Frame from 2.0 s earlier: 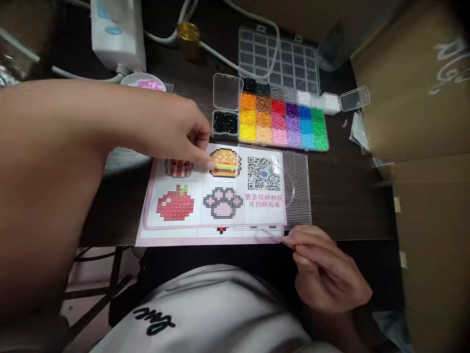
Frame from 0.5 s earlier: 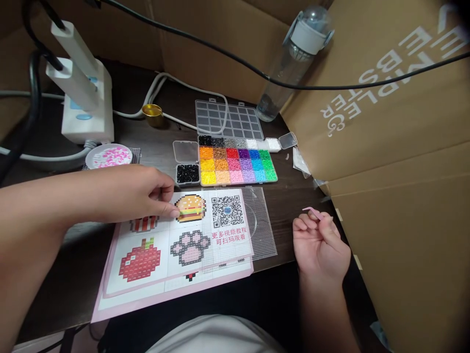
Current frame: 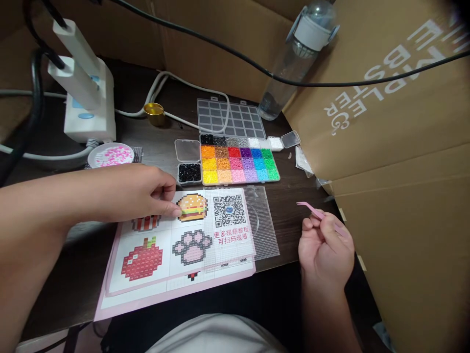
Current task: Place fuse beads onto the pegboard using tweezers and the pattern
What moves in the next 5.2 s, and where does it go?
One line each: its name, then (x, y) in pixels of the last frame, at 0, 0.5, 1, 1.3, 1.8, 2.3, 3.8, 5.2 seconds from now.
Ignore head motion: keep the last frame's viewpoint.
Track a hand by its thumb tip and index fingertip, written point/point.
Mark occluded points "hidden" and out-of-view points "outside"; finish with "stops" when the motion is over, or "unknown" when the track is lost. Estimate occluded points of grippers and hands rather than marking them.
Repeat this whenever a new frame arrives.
right hand: (323, 214)/(323, 217) (315, 211)/(315, 213) (311, 209)/(312, 212) (310, 209)/(310, 212) (309, 209)/(311, 212) (310, 209)/(311, 212) (292, 224)/(281, 209) unknown

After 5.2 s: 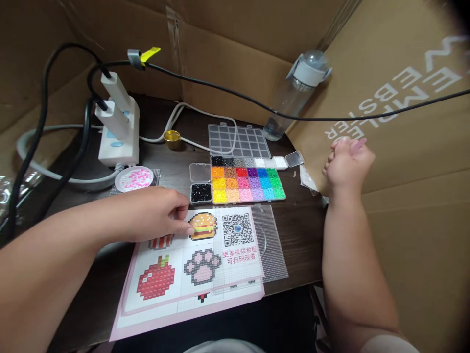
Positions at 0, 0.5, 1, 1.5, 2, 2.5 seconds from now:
pink tweezers: hidden (337, 154) (322, 155) (316, 161) (311, 159) (344, 159)
left hand: (194, 231)/(174, 229) (197, 229)/(175, 227) (195, 229)/(167, 225) (194, 231)/(166, 223) (194, 231)/(166, 223) (193, 236)/(167, 229)

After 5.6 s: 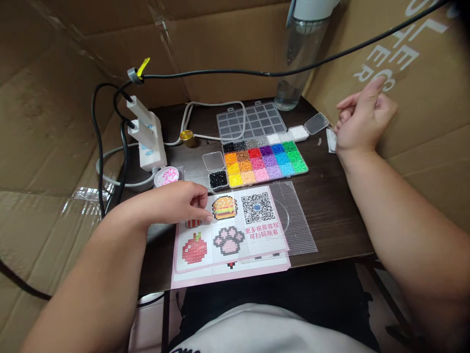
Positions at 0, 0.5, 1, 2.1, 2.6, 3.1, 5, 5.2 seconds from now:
pink tweezers: (375, 100) (383, 100) (390, 100) hidden hidden (367, 108) (342, 125) hidden

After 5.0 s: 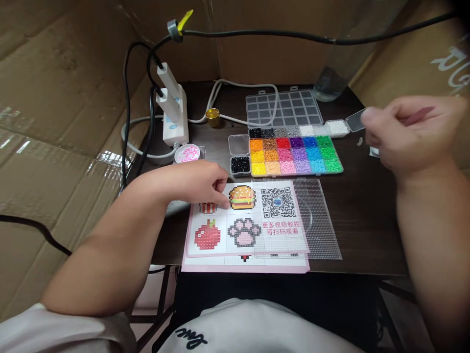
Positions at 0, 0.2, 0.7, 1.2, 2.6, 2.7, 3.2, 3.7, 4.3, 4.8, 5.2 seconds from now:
pink tweezers: (416, 117) hidden hidden hidden hidden hidden hidden (311, 197) (326, 174) (339, 153) (352, 132)
clear square pegboard: (299, 218) (299, 218) (301, 222) (322, 221) (318, 222) stops
left hand: (229, 208)/(216, 199) (230, 208)/(216, 199) (228, 209)/(217, 199) (227, 210)/(215, 199) (229, 207)/(218, 200) (228, 207)/(218, 199) (229, 208)/(218, 200) (228, 189)/(217, 198) (225, 156)/(211, 168) (199, 109)/(180, 145) (188, 101)/(182, 144)
right hand: (350, 124)/(369, 140) (315, 179)/(351, 175) (284, 238)/(304, 219) (305, 238)/(314, 219) (301, 245)/(310, 224) (300, 239)/(320, 220) (297, 208)/(326, 202) (301, 225)/(317, 210) (296, 218)/(322, 210) unknown

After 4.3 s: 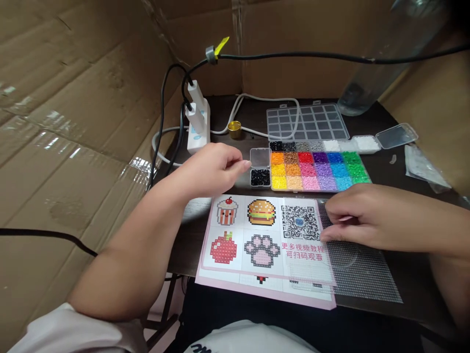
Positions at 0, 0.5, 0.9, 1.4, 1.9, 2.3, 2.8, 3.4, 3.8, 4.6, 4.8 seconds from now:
pink tweezers: (357, 194) (375, 172) (392, 151) (363, 144) (392, 147) (390, 152) (381, 153) (389, 153) (392, 153) (385, 157) (382, 158)
left hand: (248, 167)/(233, 179) (230, 123)/(209, 156) (221, 116)/(210, 155) (225, 136)/(193, 160) (231, 146)/(205, 168) (245, 173)/(220, 181) (246, 181)/(222, 189) (245, 181)/(220, 188) (245, 181)/(220, 191) (245, 183)/(220, 192) (241, 197)/(219, 200)

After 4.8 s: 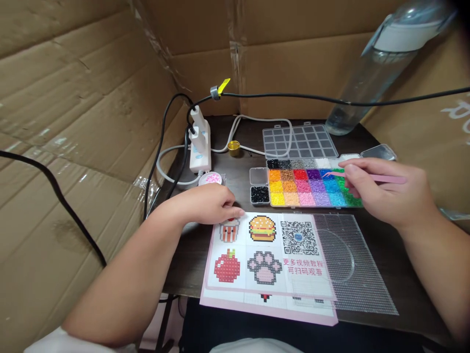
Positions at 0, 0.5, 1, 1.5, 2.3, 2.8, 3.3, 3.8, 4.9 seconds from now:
pink tweezers: (369, 177) (364, 179) (360, 180) (361, 181) (373, 212) (316, 260) (287, 262) (284, 263) (299, 256)
clear square pegboard: (344, 260) (344, 260) (344, 260) (344, 260) (344, 260) (327, 259) (302, 259) (301, 259) (313, 254)
pink-bordered bead pattern sheets: (266, 261) (266, 261) (266, 261) (266, 261) (266, 261) (266, 261) (266, 261) (266, 261) (280, 255)
left hand: (244, 214)/(223, 217) (240, 229)/(223, 221) (239, 229)/(222, 222) (245, 221)/(227, 223) (240, 222)/(222, 219) (244, 222)/(229, 219) (245, 222)/(230, 219) (246, 219)/(230, 219) (244, 215)/(224, 213)
right hand: (345, 170)/(340, 168) (342, 173)/(337, 170) (338, 175)/(333, 173) (338, 175)/(333, 173) (344, 221)/(320, 207) (309, 288)/(288, 266) (282, 292)/(264, 269) (279, 293)/(262, 270) (288, 302)/(273, 264)

